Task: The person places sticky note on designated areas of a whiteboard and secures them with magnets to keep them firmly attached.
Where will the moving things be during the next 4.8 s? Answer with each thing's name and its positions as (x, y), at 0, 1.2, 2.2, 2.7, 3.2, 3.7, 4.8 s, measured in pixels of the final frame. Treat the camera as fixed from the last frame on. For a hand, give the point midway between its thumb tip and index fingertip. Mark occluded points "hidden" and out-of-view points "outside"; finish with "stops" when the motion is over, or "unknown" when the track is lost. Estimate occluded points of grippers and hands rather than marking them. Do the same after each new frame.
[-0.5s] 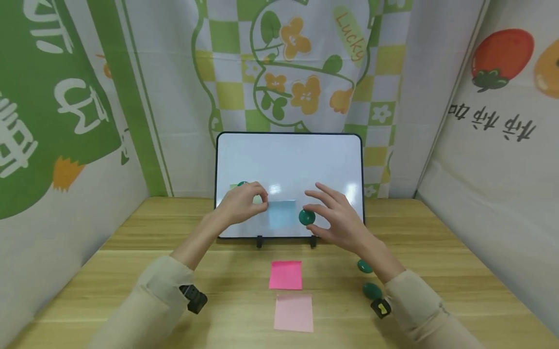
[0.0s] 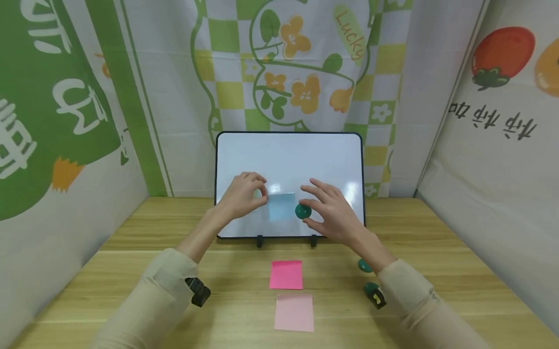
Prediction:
light blue sticky note: (281, 207) (279, 200) (272, 199) stops
round green magnet: (303, 210) (293, 195) (279, 190) (277, 188) stops
left hand: (259, 199) (258, 191) (255, 187) (253, 186) (253, 186) (254, 186) (257, 183)
right hand: (294, 211) (285, 195) (271, 191) (268, 188) (267, 186) (267, 185) (274, 187)

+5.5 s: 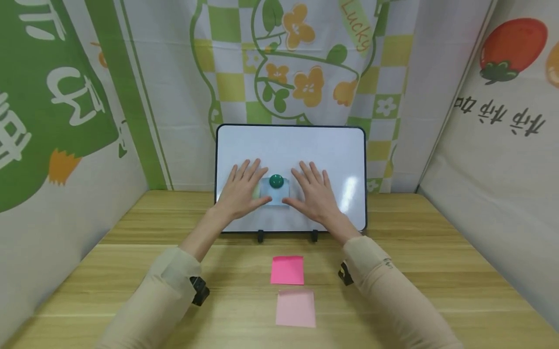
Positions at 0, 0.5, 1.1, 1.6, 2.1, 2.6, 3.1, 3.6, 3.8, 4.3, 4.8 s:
left hand: (262, 183) (262, 185) (260, 189) (257, 194) (261, 200) (259, 207) (264, 225) (266, 231) (266, 236) (269, 244) (270, 250)
right hand: (281, 185) (286, 190) (290, 196) (299, 201) (304, 208) (312, 216) (323, 220) (328, 226) (330, 230) (338, 237) (343, 244)

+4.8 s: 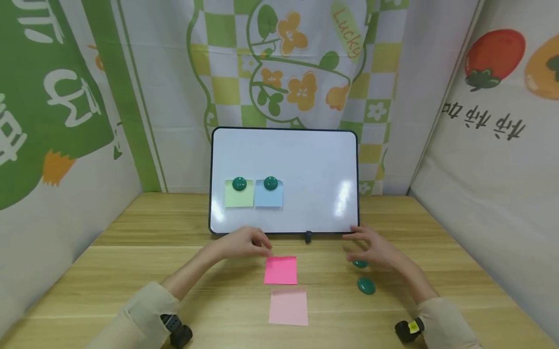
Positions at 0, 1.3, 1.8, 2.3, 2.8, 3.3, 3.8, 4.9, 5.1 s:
hot pink sticky note: (280, 270) (281, 270) (280, 270) (281, 268) (282, 265) (287, 254) (292, 242) (296, 220) (298, 217)
round green magnet: (360, 262) (359, 260) (358, 259) (358, 260) (358, 260) (357, 254) (354, 242) (342, 226) (336, 223)
left hand: (264, 250) (263, 258) (264, 259) (266, 254) (266, 252) (269, 243) (272, 231) (276, 209) (278, 206)
right hand: (336, 244) (343, 255) (344, 257) (345, 258) (345, 258) (344, 251) (342, 241) (330, 227) (324, 223)

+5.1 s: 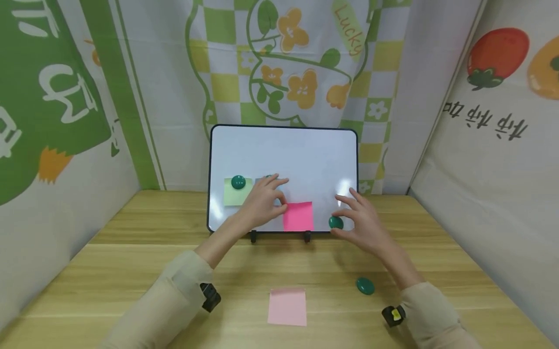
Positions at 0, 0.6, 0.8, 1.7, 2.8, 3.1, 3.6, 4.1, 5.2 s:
hot pink sticky note: (298, 216) (303, 208) (303, 207) (299, 202) (295, 196) stops
round green magnet: (335, 223) (323, 207) (319, 202) (307, 194) (300, 187) stops
left hand: (277, 205) (282, 197) (284, 195) (282, 189) (282, 182) (282, 181) (280, 181) (279, 183) (275, 188)
right hand: (324, 223) (311, 208) (307, 203) (295, 194) (289, 186) (289, 185) (289, 184) (289, 186) (294, 194)

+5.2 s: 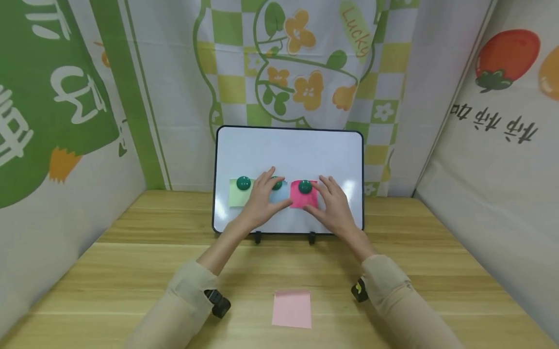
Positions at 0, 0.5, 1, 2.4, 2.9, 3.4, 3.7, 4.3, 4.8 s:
left hand: (281, 189) (279, 200) (283, 209) (283, 232) (290, 242) (286, 244) (286, 250) (283, 270) (279, 281)
right hand: (299, 195) (307, 203) (314, 212) (330, 239) (337, 251) (343, 257) (344, 260) (352, 266) (353, 274)

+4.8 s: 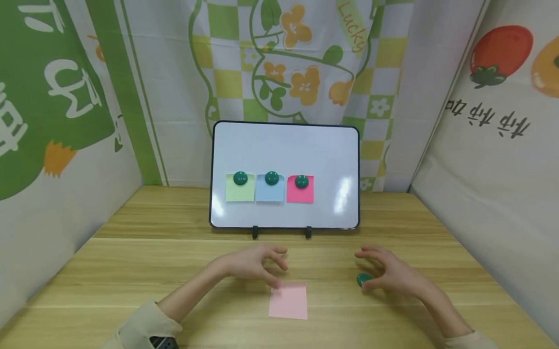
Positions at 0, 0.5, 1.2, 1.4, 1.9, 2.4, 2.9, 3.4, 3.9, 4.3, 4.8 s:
pale pink sticky note: (288, 302) (288, 301) (280, 305) (281, 303) (283, 300) (290, 290) (299, 279) (311, 262) (324, 242) (325, 222) (328, 211)
round green magnet: (364, 280) (364, 280) (365, 280) (365, 280) (364, 280) (363, 275) (358, 265) (352, 255) (347, 239) (349, 226) (339, 212)
left hand: (275, 275) (272, 282) (267, 281) (267, 280) (268, 278) (274, 268) (283, 259) (294, 243) (305, 226) (305, 209) (310, 198)
right hand: (349, 267) (349, 272) (351, 278) (351, 278) (351, 278) (350, 273) (345, 264) (340, 255) (335, 240) (338, 226) (327, 212)

